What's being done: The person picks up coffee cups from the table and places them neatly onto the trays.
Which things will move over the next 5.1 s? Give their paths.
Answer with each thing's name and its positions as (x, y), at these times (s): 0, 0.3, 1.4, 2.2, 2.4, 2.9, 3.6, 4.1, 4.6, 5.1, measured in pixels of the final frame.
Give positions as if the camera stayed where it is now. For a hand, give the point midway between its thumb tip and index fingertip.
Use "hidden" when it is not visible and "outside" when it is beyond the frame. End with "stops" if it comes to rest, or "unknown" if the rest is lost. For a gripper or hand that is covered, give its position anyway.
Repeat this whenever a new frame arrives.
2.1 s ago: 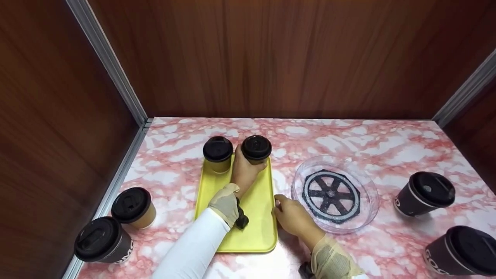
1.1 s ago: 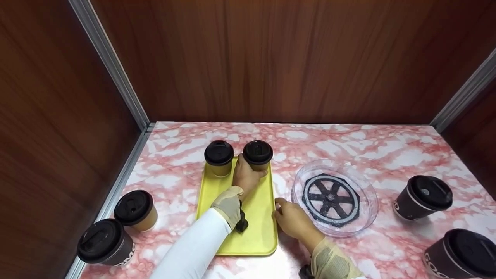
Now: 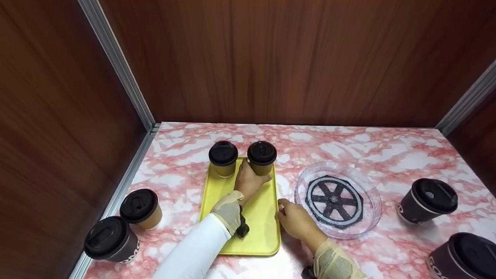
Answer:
brown paper coffee cup with black lid: (142, 210) (142, 210) (142, 210) (142, 210) (142, 210) (142, 210) (145, 209) (151, 209) (168, 209) (166, 200)
left hand: (263, 163) (260, 168) (244, 176) (224, 192) (207, 189) (167, 192) (148, 199) (158, 201) (173, 197) (167, 190)

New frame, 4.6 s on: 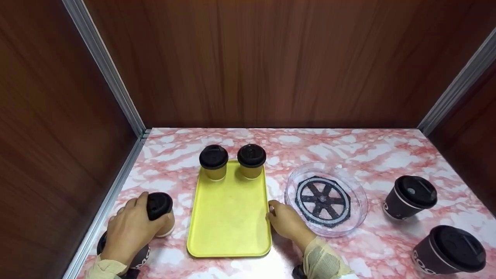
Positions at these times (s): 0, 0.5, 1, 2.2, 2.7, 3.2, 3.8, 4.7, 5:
brown paper coffee cup with black lid: (158, 212) (155, 204) (159, 200) (186, 191) (199, 192) (209, 196) (210, 203) stops
left hand: (163, 201) (157, 194) (165, 193) (191, 185) (204, 185) (214, 188) (216, 195) (213, 199) (213, 198)

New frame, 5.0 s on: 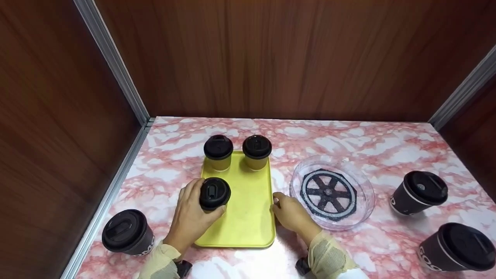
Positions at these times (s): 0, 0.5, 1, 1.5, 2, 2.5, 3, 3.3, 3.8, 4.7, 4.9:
brown paper coffee cup with black lid: (215, 196) (213, 196) (212, 196) (233, 195) (247, 197) (255, 197) stops
left hand: (218, 189) (217, 189) (218, 189) (239, 189) (253, 192) (262, 193) stops

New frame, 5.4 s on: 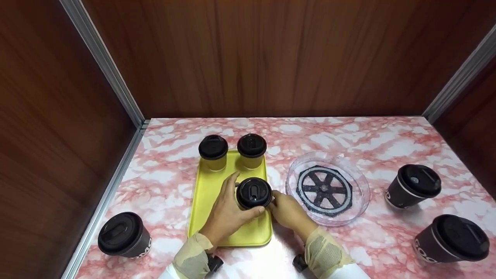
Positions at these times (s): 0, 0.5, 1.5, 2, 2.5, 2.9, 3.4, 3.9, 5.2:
black lidded coffee cup with white lettering: (125, 236) (125, 236) (125, 236) (125, 236) (125, 236) (125, 236) (125, 236) (128, 236) (132, 228)
left hand: (256, 186) (250, 185) (201, 187) (173, 189) (143, 192) (134, 199) (133, 207) (137, 211) (143, 211)

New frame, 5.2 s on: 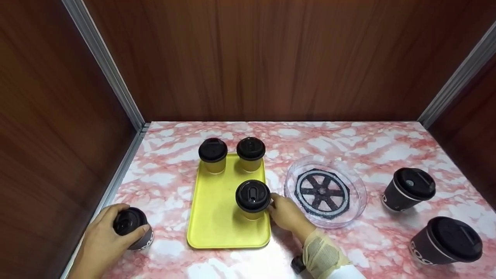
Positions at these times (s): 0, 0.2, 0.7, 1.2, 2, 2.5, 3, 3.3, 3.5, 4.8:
black lidded coffee cup with white lettering: (133, 228) (138, 225) (154, 218) (172, 208) (196, 202) (207, 199) stops
left hand: (144, 212) (148, 210) (166, 205) (185, 197) (208, 191) (220, 184) (223, 180) (211, 185) (206, 187) (212, 190)

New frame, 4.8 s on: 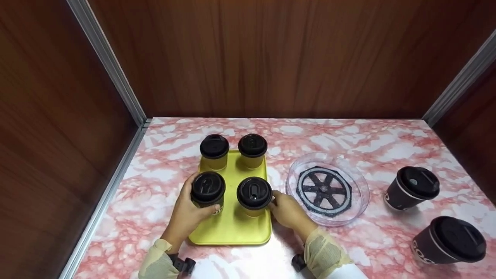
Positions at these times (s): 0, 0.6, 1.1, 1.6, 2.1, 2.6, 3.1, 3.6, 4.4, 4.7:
left hand: (213, 187) (212, 188) (212, 188) (206, 187) (205, 193) (209, 192) (209, 193) (197, 204) (197, 219) (198, 221)

